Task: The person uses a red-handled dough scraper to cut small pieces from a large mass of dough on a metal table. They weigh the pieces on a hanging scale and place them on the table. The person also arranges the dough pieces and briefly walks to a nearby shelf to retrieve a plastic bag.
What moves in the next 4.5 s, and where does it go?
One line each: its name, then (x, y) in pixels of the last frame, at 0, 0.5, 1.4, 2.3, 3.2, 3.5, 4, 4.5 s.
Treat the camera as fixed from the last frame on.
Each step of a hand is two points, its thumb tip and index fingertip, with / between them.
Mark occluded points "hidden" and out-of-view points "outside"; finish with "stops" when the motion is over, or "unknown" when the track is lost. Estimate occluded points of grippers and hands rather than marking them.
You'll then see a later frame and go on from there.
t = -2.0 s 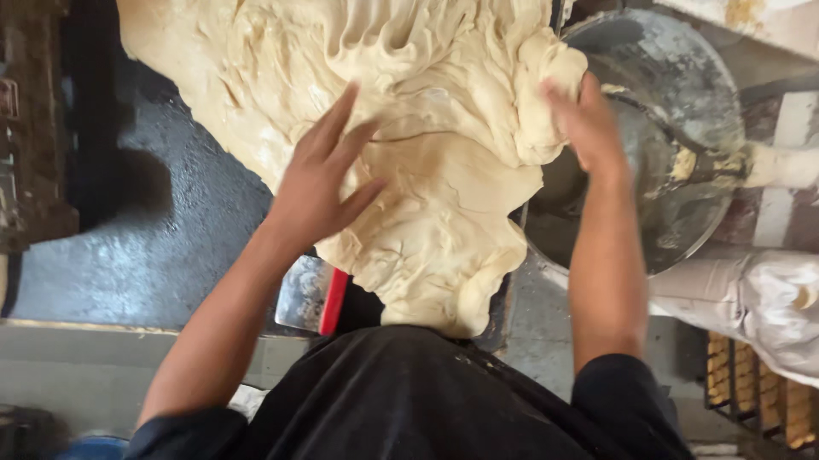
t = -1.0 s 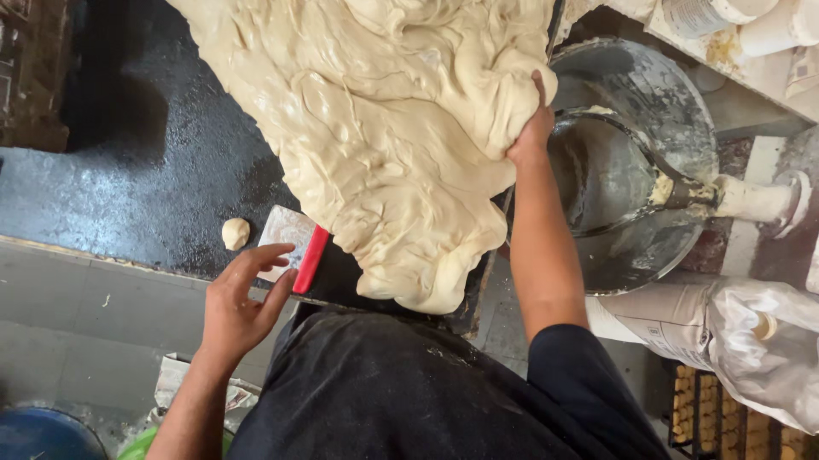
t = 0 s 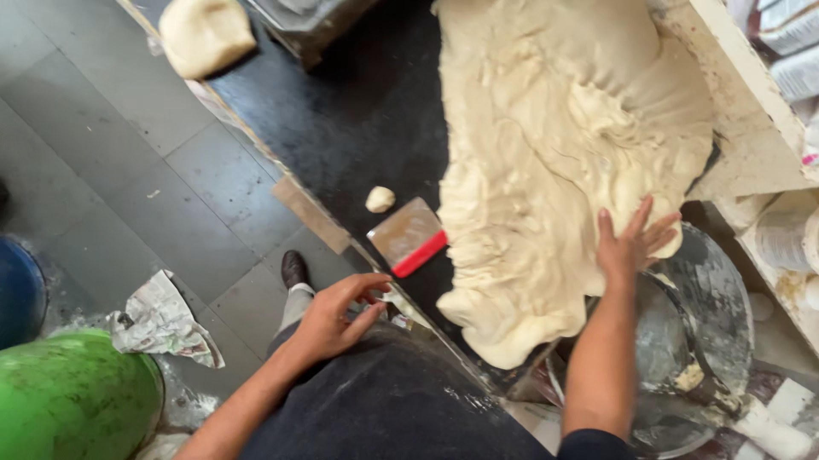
large mass of dough: (563, 166) (573, 198) hidden hidden hidden hidden hidden hidden
left hand: (379, 307)/(386, 275) (257, 283)/(262, 255) (179, 239)/(170, 214) (103, 212)/(96, 187) (74, 221)/(60, 199) (57, 214)/(45, 195) (51, 206)/(35, 188) (95, 228)/(74, 215)
right hand: (599, 215)/(651, 200) (404, 219)/(428, 195) (292, 140)/(307, 116) (268, 118)/(273, 104) (107, 140)/(99, 133) (74, 160)/(61, 150) (63, 168)/(44, 159) (76, 194)/(56, 186)

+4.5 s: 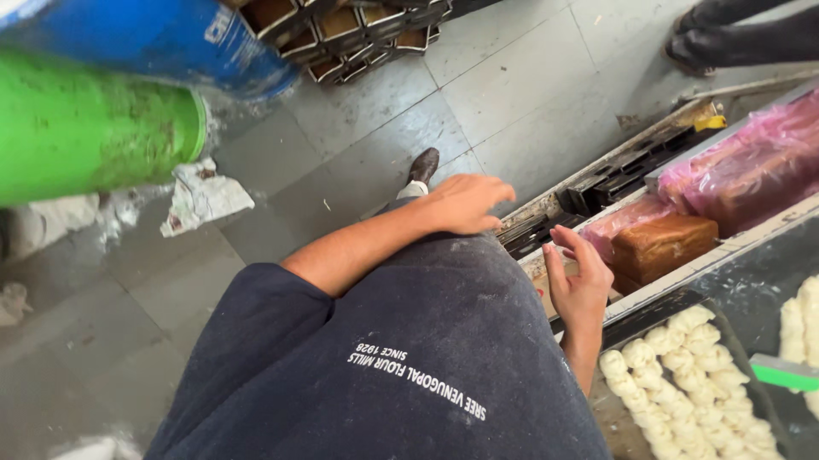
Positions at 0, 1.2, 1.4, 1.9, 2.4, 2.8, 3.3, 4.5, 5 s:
left hand: (501, 225)/(514, 200) (481, 208)/(485, 185) (478, 205)/(480, 182) (478, 209)/(481, 185) (467, 211)/(467, 185) (460, 204)/(459, 177) (447, 213)/(448, 184) (390, 65)/(385, 21) (436, 37)/(452, 1)
right hand: (552, 243)/(563, 226) (573, 197)/(584, 177) (574, 201)/(585, 184) (554, 217)/(563, 198) (551, 227)/(562, 206) (533, 227)/(545, 200) (513, 223)/(526, 193) (531, 163)/(535, 161) (510, 192)/(514, 190)

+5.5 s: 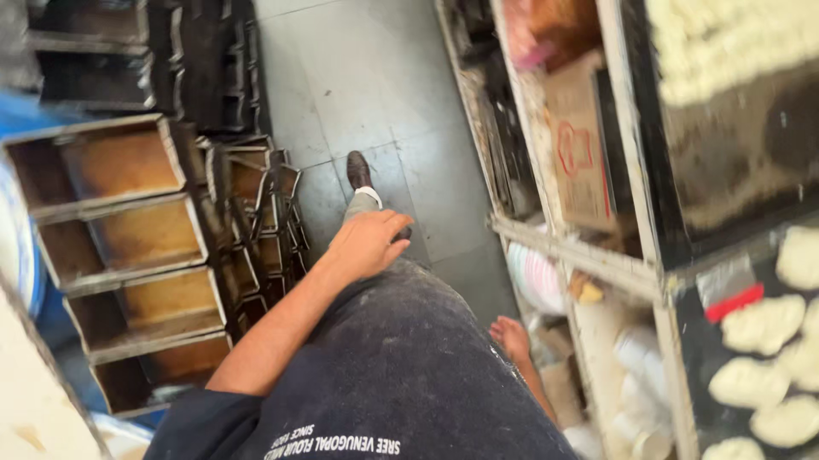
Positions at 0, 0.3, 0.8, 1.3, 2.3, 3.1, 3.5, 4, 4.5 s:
round smooth dough piece: (736, 451) (736, 451) (736, 451) (736, 451) outside outside stops
left hand: (404, 245)/(407, 221) (449, 287)/(463, 271) (412, 349)/(434, 353) outside outside outside outside (453, 432)/(443, 416) (444, 441)/(431, 427)
right hand: (492, 310)/(490, 308) (467, 369)/(465, 364) (337, 422)/(340, 420) outside outside outside outside outside outside

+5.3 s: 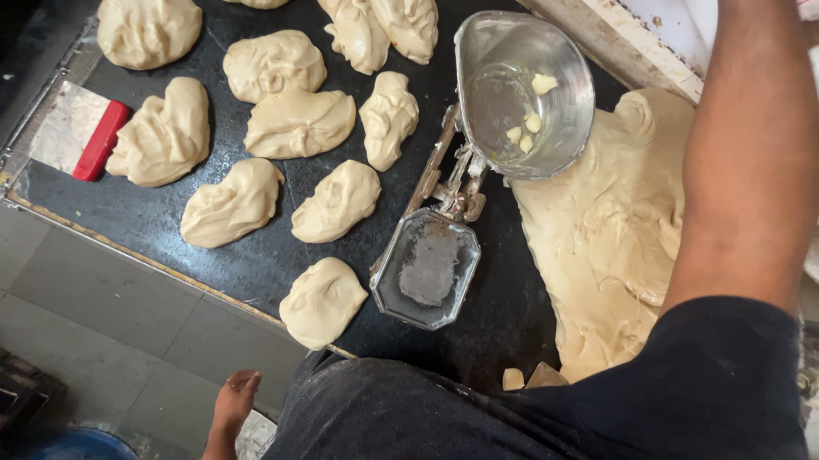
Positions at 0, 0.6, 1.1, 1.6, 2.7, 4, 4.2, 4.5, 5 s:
dark metal scale weight: hidden (486, 138) (449, 194) (449, 194) (449, 194) hidden hidden hidden hidden
wide red-handled dough scraper: (79, 132) (79, 132) (79, 132) (79, 132) (79, 132) (88, 139) (51, 139) outside outside
round smooth dough piece: (322, 302) (322, 302) (322, 302) (322, 302) (295, 288) (135, 258) (137, 247) (120, 228) (146, 226)
ridged oblong dough piece: (162, 134) (162, 134) (162, 134) (162, 134) (162, 134) (162, 134) (162, 134) (162, 134) (214, 179)
left hand: (260, 365)/(254, 365) (252, 367)/(247, 363) (247, 423)/(249, 427) (236, 375)/(232, 367) (299, 306)/(275, 284) (127, 178)/(97, 152) (81, 169)/(44, 144) (49, 201)/(33, 172) (176, 251)/(140, 207)
right hand: (566, 56)/(584, 21) (485, 151)/(476, 57) (491, 317)/(503, 301) (479, 362)/(493, 344) (415, 347)/(412, 323) (142, 301)/(101, 253) (146, 275)/(104, 240) (138, 265)/(98, 201) (211, 198)/(201, 163)

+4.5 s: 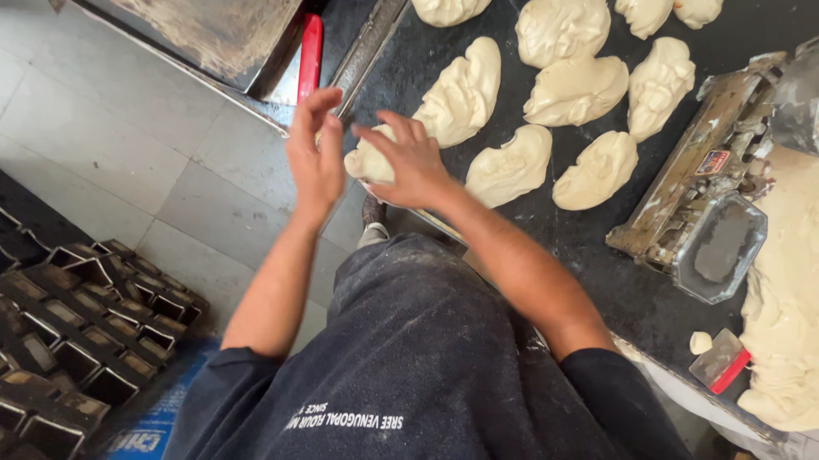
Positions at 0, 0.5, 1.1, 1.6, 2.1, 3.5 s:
round smooth dough piece: (372, 155) (406, 156) (392, 159) stops
ridged oblong dough piece: (461, 95) (445, 115) (405, 93) stops
folded oval dough piece: (511, 166) (511, 166) (511, 166) (496, 167) (484, 173) (484, 173)
round wrinkled dough piece: (450, 10) (450, 10) (450, 10) (450, 10) outside outside
left hand: (344, 122)/(330, 90) (417, 183)/(408, 137) (402, 157)/(373, 105) (470, 83)/(465, 6) (452, 25)/outside (456, 43)/outside
right hand: (379, 192)/(364, 126) (447, 134)/(449, 97) (445, 145)/(467, 77) (476, 213)/(486, 155) outside unknown

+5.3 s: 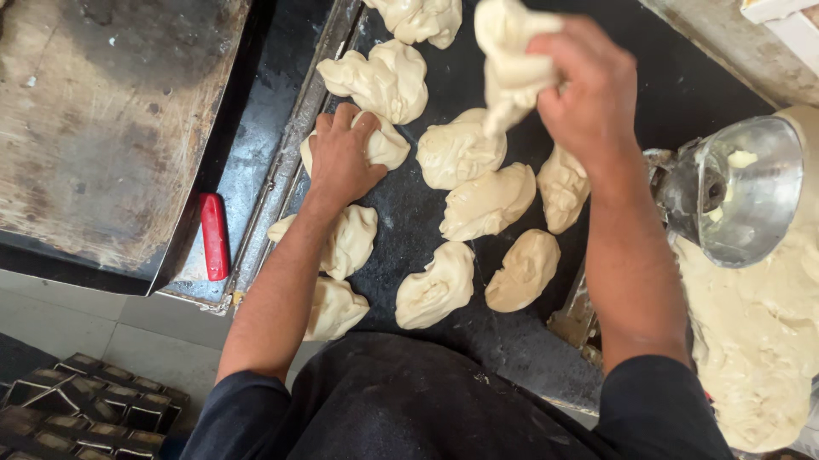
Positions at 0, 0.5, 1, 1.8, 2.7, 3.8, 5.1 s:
round smooth dough piece: (333, 309) (333, 309) (333, 309) (333, 309) (333, 309) (333, 309) (334, 331)
round creased dough piece: (459, 149) (459, 149) (459, 149) (459, 149) (486, 67) (491, 79) hidden
flat oval dough piece: (488, 202) (488, 202) (488, 202) (488, 202) (488, 202) (467, 172) (472, 143)
narrow tapered dough piece: (563, 188) (563, 188) (563, 188) (563, 188) (563, 188) (563, 188) (425, 182)
left hand: (378, 172)/(378, 126) (379, 169)/(379, 126) (377, 172)/(376, 125) (376, 173)/(374, 126) (378, 167)/(375, 121) (375, 168)/(372, 124) (332, 343)/(327, 337)
right hand: (554, 72)/(542, 54) outside (535, 6)/outside outside (501, 91)/(508, 60) (484, 179)/(487, 144) (424, 201)/(429, 179)

